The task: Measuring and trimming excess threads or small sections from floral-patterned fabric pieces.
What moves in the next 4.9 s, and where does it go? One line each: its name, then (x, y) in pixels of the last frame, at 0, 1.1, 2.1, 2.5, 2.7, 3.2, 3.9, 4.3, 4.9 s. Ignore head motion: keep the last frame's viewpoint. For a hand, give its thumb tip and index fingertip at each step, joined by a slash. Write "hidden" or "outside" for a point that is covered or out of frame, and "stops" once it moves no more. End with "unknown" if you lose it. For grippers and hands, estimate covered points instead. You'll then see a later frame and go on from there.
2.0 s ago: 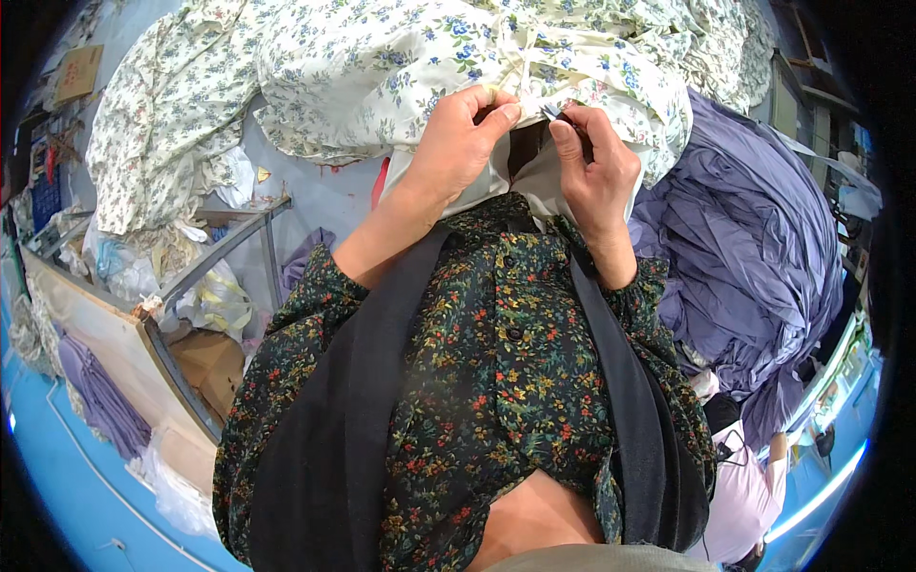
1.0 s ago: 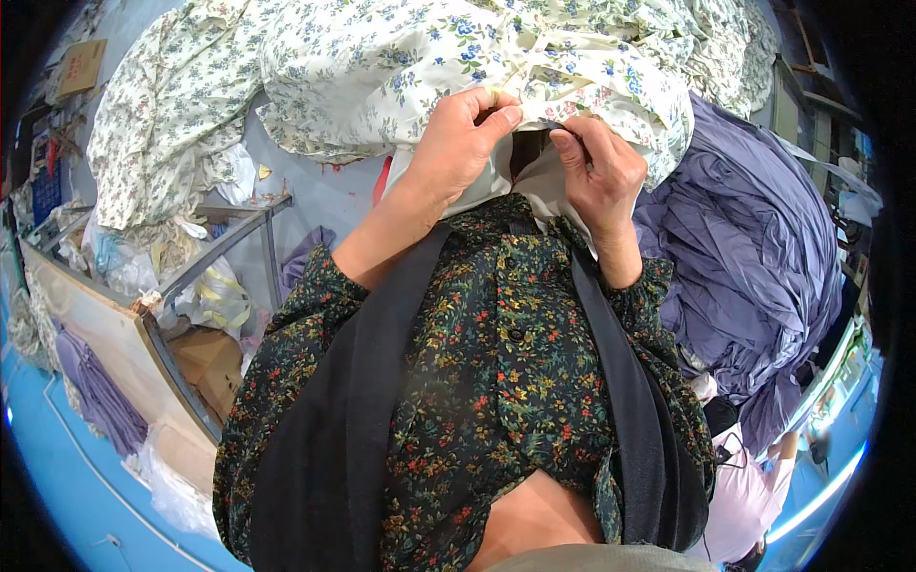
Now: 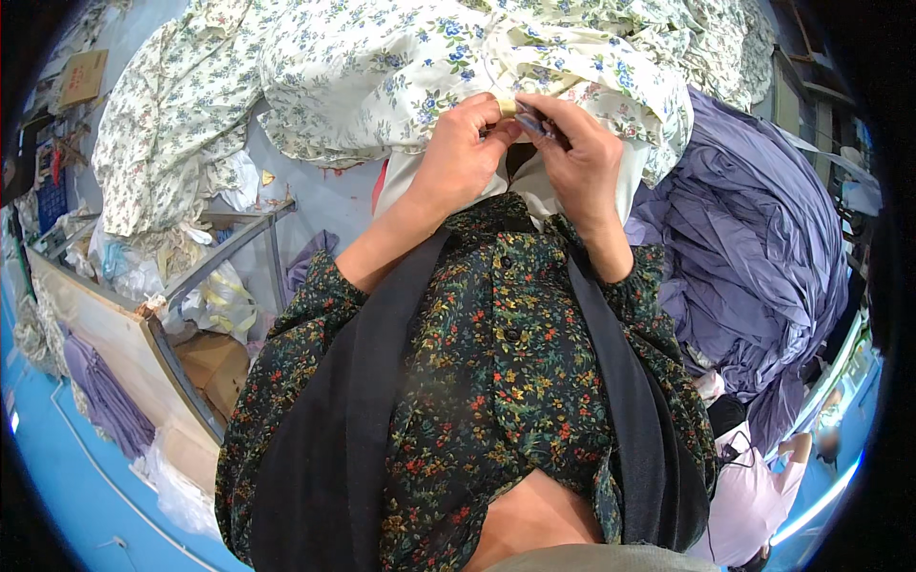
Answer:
black thread snips: (542, 126) (574, 146) (581, 121) (584, 137) (585, 143) (639, 133) (590, 163) stops
left hand: (514, 130)/(523, 117) (521, 144)/(530, 155) (541, 139)/(526, 90) (544, 133)/(543, 111) (547, 139)/(545, 121) (551, 150)/(549, 144) unknown
right hand: (537, 124)/(535, 98) (547, 167)/(544, 142) (569, 136)/(562, 139) (582, 143)/(577, 144) (566, 146)/(564, 141) (625, 141)/(616, 147) (581, 154)/(578, 161) (579, 153)/(578, 160) (586, 156)/(579, 168)

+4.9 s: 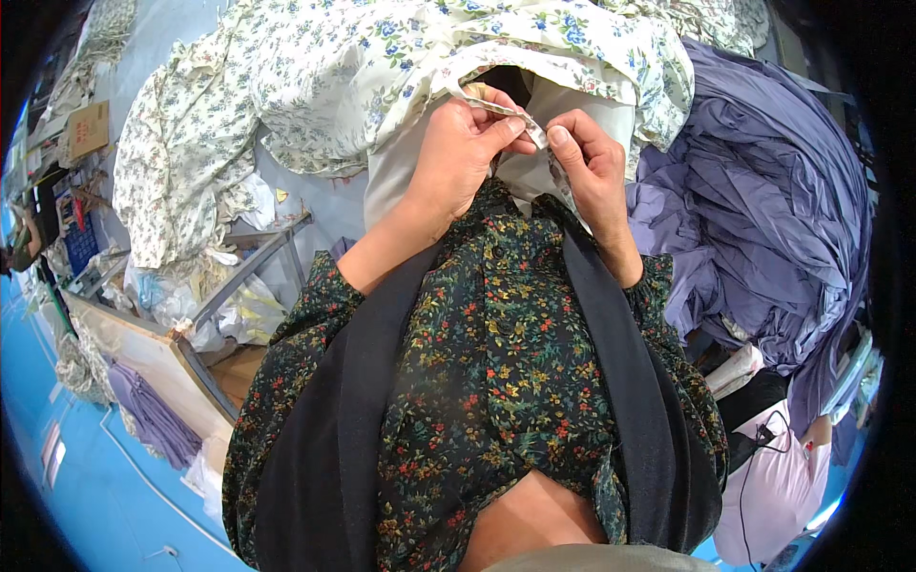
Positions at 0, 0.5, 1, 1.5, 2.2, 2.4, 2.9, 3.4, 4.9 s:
black thread snips: (565, 132) (569, 127) (541, 120) (544, 121) (548, 123) (547, 122) (548, 122) (560, 115) (569, 139)
left hand: (522, 120)/(515, 107) (471, 72)/(468, 66) (513, 120)/(516, 128) (511, 116)/(517, 126) unknown
right hand: (555, 129)/(553, 143) (549, 133)/(546, 135) (528, 123)/(535, 110) (555, 120)/(552, 121) (548, 122)/(551, 125) (549, 122)/(550, 125) (550, 122)/(550, 128) (564, 122)/(556, 117) (556, 130)/(557, 133)

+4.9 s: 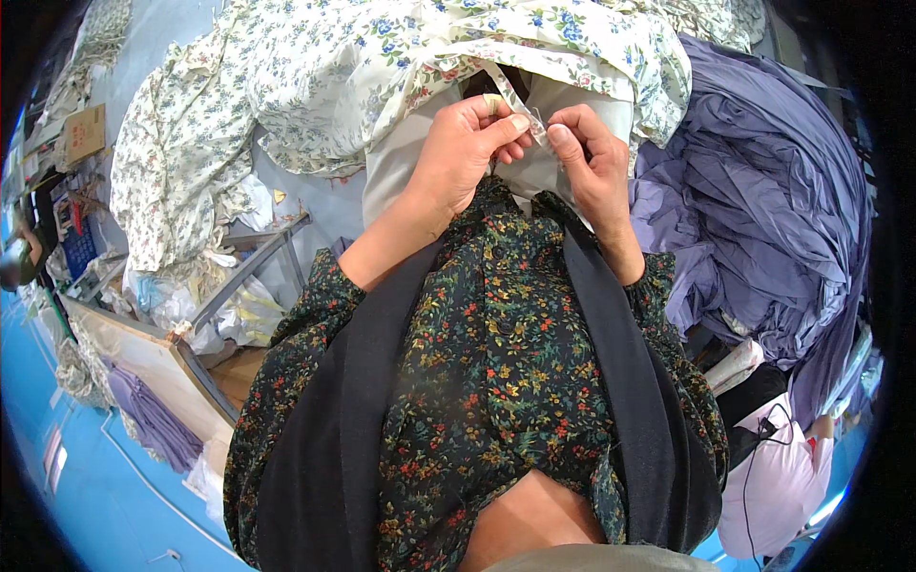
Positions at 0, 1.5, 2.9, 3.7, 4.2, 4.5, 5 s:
white and blue floral fabric with ties: (394, 49) (391, 49) (440, 13) (431, 34) stops
black thread snips: (570, 136) hidden hidden (548, 134) (538, 103) (528, 95) (522, 93)
left hand: (523, 119)/(525, 126) (526, 115)/(515, 89) (328, 88)/(329, 80) (479, 85)/(495, 103) (466, 97)/(481, 107) stops
right hand: (557, 127)/(558, 129) (563, 133)/(556, 136) (827, 113)/(829, 102) (530, 152)/(528, 155) (523, 99)/(534, 94) (519, 94)/(533, 90) (517, 94)/(528, 91)

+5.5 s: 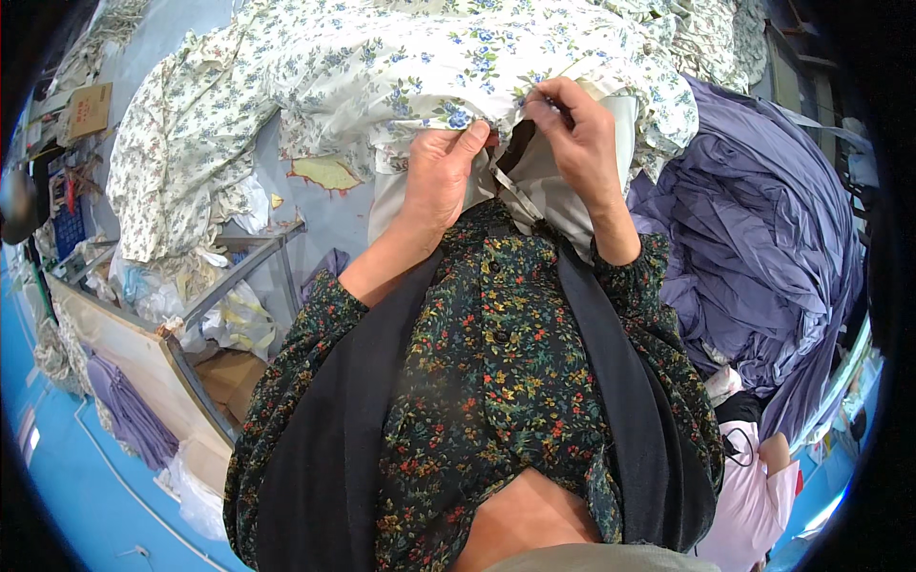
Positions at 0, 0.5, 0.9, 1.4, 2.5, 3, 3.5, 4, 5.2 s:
white and blue floral fabric with ties: (455, 64) (455, 59) (447, 57) (450, 56) (469, 79) (463, 83) (462, 86) stops
black thread snips: (555, 107) (600, 110) (596, 178) (616, 81) (591, 197) (533, 157) (547, 154) (571, 123) (561, 176)
left hand: (480, 127)/(493, 129) (478, 114)/(503, 108) (468, 113)/(491, 110) (499, 113)/(492, 132) (468, 121)/(497, 129) (471, 133)/(486, 168) (488, 144)/(485, 165) (490, 143)/(490, 160) (507, 157)/(513, 162)
right hand: (533, 110)/(540, 99) (565, 120)/(572, 114) (571, 176)/(575, 175) (611, 86)/(601, 60) (583, 198)/(584, 182) (511, 176)/(506, 172) (518, 157)/(517, 162) (543, 142)/(539, 150) (542, 172)/(546, 166)

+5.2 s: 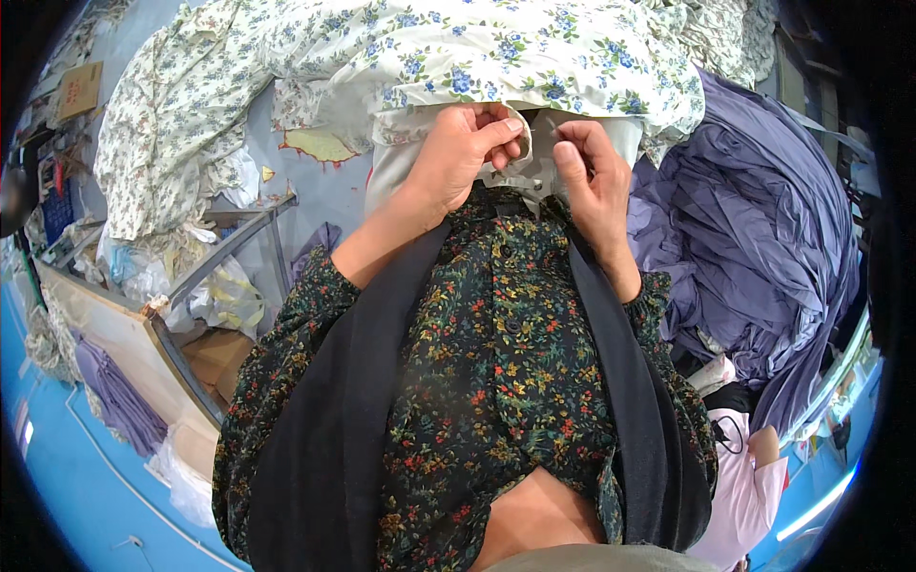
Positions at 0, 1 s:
black thread snips: (577, 149) (541, 139)
left hand: (520, 124)/(527, 131) (500, 128)/(490, 122)
right hand: (558, 143)/(561, 138) (539, 158)/(516, 146)

